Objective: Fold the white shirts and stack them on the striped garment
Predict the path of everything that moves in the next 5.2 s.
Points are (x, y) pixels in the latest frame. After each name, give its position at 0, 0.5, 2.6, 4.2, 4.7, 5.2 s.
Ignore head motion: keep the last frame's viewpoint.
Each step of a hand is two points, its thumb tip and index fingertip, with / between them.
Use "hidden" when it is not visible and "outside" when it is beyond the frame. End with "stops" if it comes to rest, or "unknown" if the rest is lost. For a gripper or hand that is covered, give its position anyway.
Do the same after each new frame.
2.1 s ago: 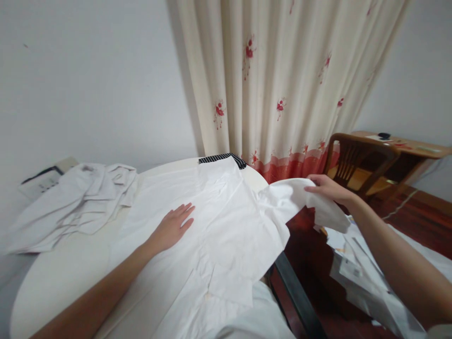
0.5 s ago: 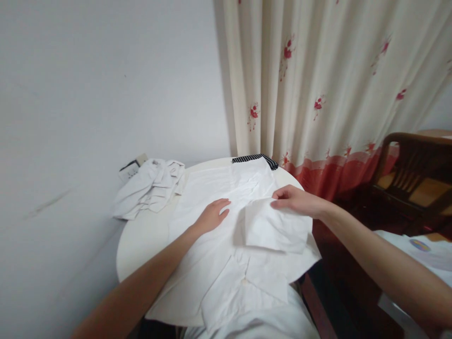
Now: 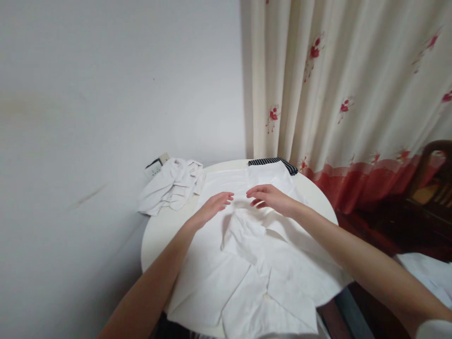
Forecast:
left hand: (230, 195)/(235, 196) (244, 215)/(246, 217) unknown
right hand: (250, 195)/(248, 195) (286, 199)/(280, 200) (295, 202)/(292, 203) (348, 270)/(355, 272) (346, 267)/(341, 260) (351, 261)/(347, 277)

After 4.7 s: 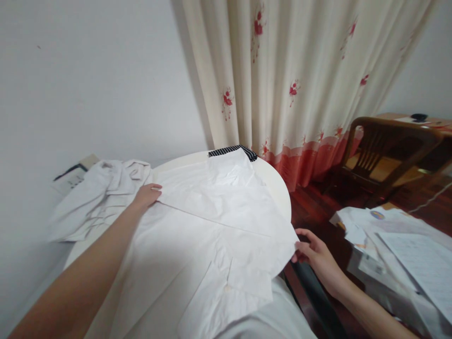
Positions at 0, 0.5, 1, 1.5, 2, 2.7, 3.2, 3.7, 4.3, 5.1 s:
white long-sleeved shirt: (207, 229) (208, 230) (211, 229) (210, 229) (216, 231) (221, 231) (219, 233) (218, 234) (218, 233) (222, 231)
right hand: (294, 241)/(292, 234) (297, 235)/(295, 250) (299, 231)/(300, 242) (255, 204)/(257, 192) (259, 205)/(264, 192) (259, 205)/(263, 193) (221, 212)/(219, 196) (212, 217)/(212, 202) (254, 196)/(255, 185) (254, 196)/(255, 187)

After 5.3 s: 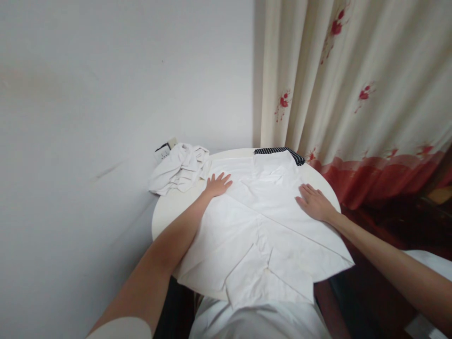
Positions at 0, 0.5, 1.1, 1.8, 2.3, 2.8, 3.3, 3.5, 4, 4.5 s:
left hand: (232, 182)/(230, 175) (229, 181)/(226, 174) (238, 184)/(238, 177) (254, 197)/(256, 186) (247, 189)/(248, 181) unknown

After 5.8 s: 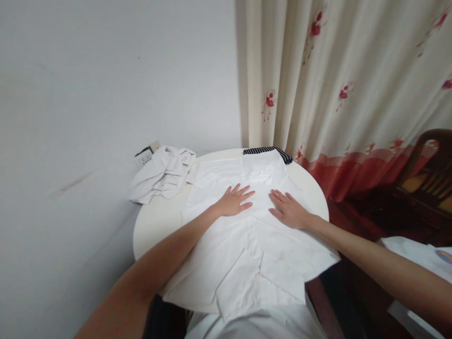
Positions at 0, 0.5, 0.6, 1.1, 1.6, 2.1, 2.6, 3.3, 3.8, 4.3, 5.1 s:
white long-sleeved shirt: (248, 223) (246, 223) (245, 221) (247, 221) (248, 223) (248, 220) (245, 211) stops
right hand: (270, 210)/(267, 196) (291, 204)/(289, 190) (293, 218)/(285, 201) (304, 247)/(289, 228) (300, 311)/(271, 268) (293, 272)/(284, 266) (284, 238)/(286, 238) (321, 260)/(315, 256) (315, 249)/(316, 255) (293, 246)/(290, 233) (271, 257)/(254, 237)

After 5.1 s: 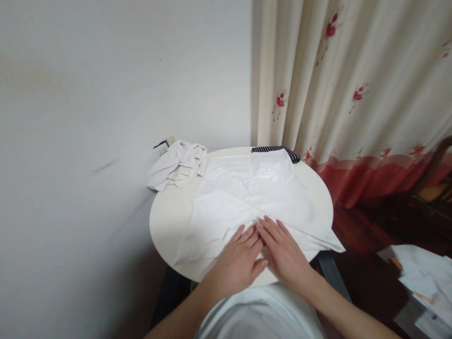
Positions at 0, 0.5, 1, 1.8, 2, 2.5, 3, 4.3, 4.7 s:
left hand: (268, 263)/(274, 235) (266, 263)/(273, 235) (220, 259)/(233, 239) (198, 267)/(209, 246) (197, 266)/(206, 246) (188, 257)/(185, 266) (190, 256)/(181, 268) (265, 264)/(273, 239) (246, 267)/(253, 240)
right hand: (273, 245)/(258, 225) (303, 241)/(299, 222) (329, 247)/(331, 230) (330, 242)/(335, 239) (331, 242)/(333, 237) (331, 245)/(330, 252) (326, 243)/(332, 244) (327, 247)/(327, 229) (329, 245)/(326, 235)

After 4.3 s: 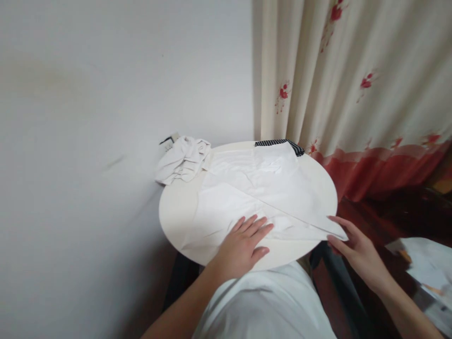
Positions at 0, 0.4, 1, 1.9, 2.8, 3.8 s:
left hand: (266, 250)/(274, 227) (248, 253)/(254, 228) (211, 261)/(216, 236) (198, 261)/(202, 238) (207, 252)/(211, 227) (217, 260)/(221, 230)
right hand: (327, 234)/(328, 218) (330, 233)/(327, 225) (335, 230)/(329, 225) (352, 225)/(343, 223) (342, 225)/(333, 213) (309, 247)/(302, 221)

